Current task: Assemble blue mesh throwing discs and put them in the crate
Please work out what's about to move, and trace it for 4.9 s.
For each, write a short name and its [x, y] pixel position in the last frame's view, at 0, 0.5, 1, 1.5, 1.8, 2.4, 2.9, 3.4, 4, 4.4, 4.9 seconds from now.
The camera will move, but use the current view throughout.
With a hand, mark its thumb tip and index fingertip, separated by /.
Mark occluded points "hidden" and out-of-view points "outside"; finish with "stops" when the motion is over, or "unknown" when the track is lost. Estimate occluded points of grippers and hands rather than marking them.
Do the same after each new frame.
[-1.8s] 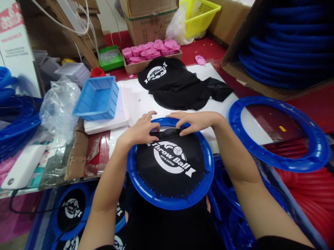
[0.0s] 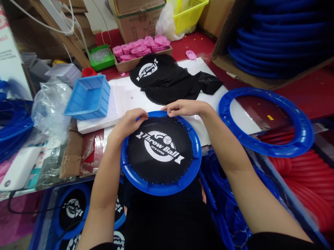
left hand: [146, 118]/[148, 120] [147, 127]/[145, 125] [148, 133]/[142, 131] [144, 121]/[143, 124] [145, 119]/[143, 123] [142, 120]/[142, 123] [152, 132]/[155, 126] [153, 129]/[151, 126] [152, 118]/[152, 120] stops
right hand: [169, 119]/[172, 118] [169, 118]/[171, 119] [169, 119]/[171, 120] [169, 119]/[171, 120] [169, 119]/[171, 120] [168, 119]/[169, 121] [163, 125]/[156, 123] [163, 132]/[162, 127] [163, 116]/[162, 119] stops

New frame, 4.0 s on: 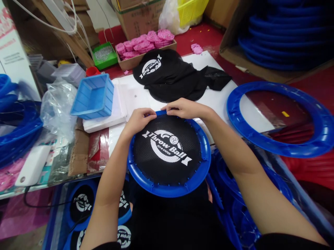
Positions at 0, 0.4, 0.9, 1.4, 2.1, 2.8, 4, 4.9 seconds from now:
left hand: [156, 116]/[156, 118] [156, 114]/[156, 117] [155, 114]/[157, 116] [157, 118]/[160, 118] [150, 120]/[152, 120] [152, 122]/[153, 120] [153, 114]/[152, 116] [153, 114]/[152, 116]
right hand: [167, 114]/[167, 117] [167, 113]/[169, 116] [166, 113]/[168, 115] [164, 121]/[160, 121] [164, 127]/[159, 122] [160, 122]/[162, 124] [162, 112]/[163, 112] [161, 111]/[159, 111]

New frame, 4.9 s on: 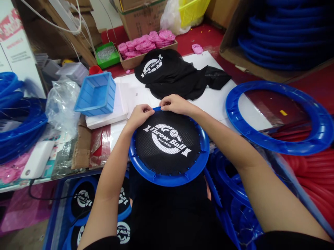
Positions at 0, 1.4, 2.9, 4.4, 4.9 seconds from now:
blue ring with black Throw Ball mesh: [169, 145] [168, 145] [167, 146] [157, 135] [157, 134]
left hand: [153, 112]/[152, 114] [153, 112]/[152, 114] [155, 114]/[158, 113] [149, 112]/[152, 106] [148, 111]/[150, 105]
right hand: [161, 109]/[159, 109] [155, 109]/[155, 111] [162, 113]/[157, 115] [230, 16]/[220, 14] unknown

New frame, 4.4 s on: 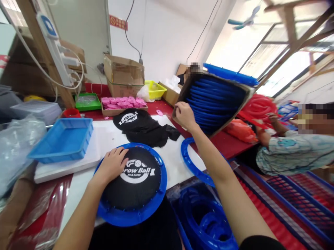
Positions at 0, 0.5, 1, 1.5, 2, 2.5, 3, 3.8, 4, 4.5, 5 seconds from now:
blue ring with black Throw Ball mesh: [131, 182] [131, 181] [132, 179] [133, 182] [133, 182] [136, 182] [139, 180] [138, 218] [138, 215] stops
smooth blue cover ring: [230, 72] [231, 70] [233, 48] [134, 136] [136, 173] [137, 175] [139, 171] [138, 200] [135, 218] [138, 221] [136, 223]
left hand: [126, 157]/[129, 151] [125, 156]/[127, 150] [126, 157]/[128, 150] [107, 180]/[108, 172] [113, 213]/[111, 195] [118, 218]/[114, 203] [110, 212]/[118, 198] outside/[123, 206] outside/[121, 215] outside/[117, 212] outside/[114, 210]
right hand: [177, 109]/[172, 106] [232, 78]/[230, 74] [236, 68]/[232, 78] [174, 165]/[172, 160] [170, 184]/[171, 174] [156, 202]/[147, 188] [160, 195]/[151, 181] [191, 228]/[176, 206] [189, 236]/[174, 214] [189, 231]/[176, 210] [185, 231]/[173, 215]

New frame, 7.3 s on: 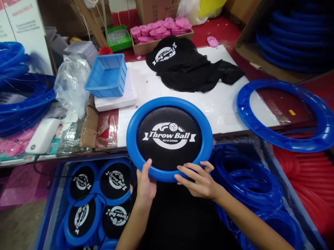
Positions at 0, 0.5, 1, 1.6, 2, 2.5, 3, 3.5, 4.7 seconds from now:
blue ring with black Throw Ball mesh: [170, 139] [170, 138] [169, 137] [170, 135] [170, 135] [167, 133] [167, 142] [176, 163] [183, 168]
smooth blue cover ring: [170, 139] [170, 138] [169, 137] [170, 135] [170, 135] [167, 132] [167, 139] [176, 162] [183, 165]
left hand: [150, 157]/[149, 157] [151, 157]/[150, 159] [148, 155]/[149, 153] [153, 156]/[150, 156] [152, 158]/[148, 153] [148, 152]/[143, 149] [141, 155]/[133, 155] [159, 168]/[167, 163] [173, 183]/[180, 163]
right hand: [181, 176]/[175, 177] [181, 176]/[175, 175] [178, 176]/[174, 174] [182, 175]/[175, 172] [201, 155]/[210, 140] [198, 152]/[194, 149] [205, 158]/[199, 147] [197, 174]/[188, 158] [196, 186]/[185, 162]

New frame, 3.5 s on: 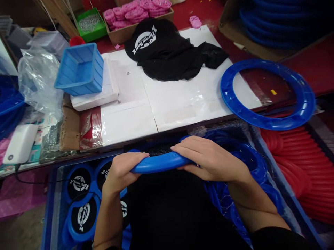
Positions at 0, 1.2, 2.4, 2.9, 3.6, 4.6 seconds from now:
blue ring with black Throw Ball mesh: [159, 156] [166, 160] [165, 167] [156, 160] [164, 160] [164, 163]
smooth blue cover ring: [159, 156] [166, 157] [165, 160] [156, 159] [164, 158] [164, 160]
left hand: [145, 163]/[152, 157] [157, 176]/[162, 156] [161, 179]/[162, 157] [142, 180]/[144, 161] [162, 177]/[158, 156] [163, 182]/[155, 161]
right hand: [179, 164]/[169, 150] [178, 176]/[167, 154] [179, 182]/[172, 158] [178, 176]/[170, 150] [173, 176]/[172, 158] [176, 180]/[171, 157]

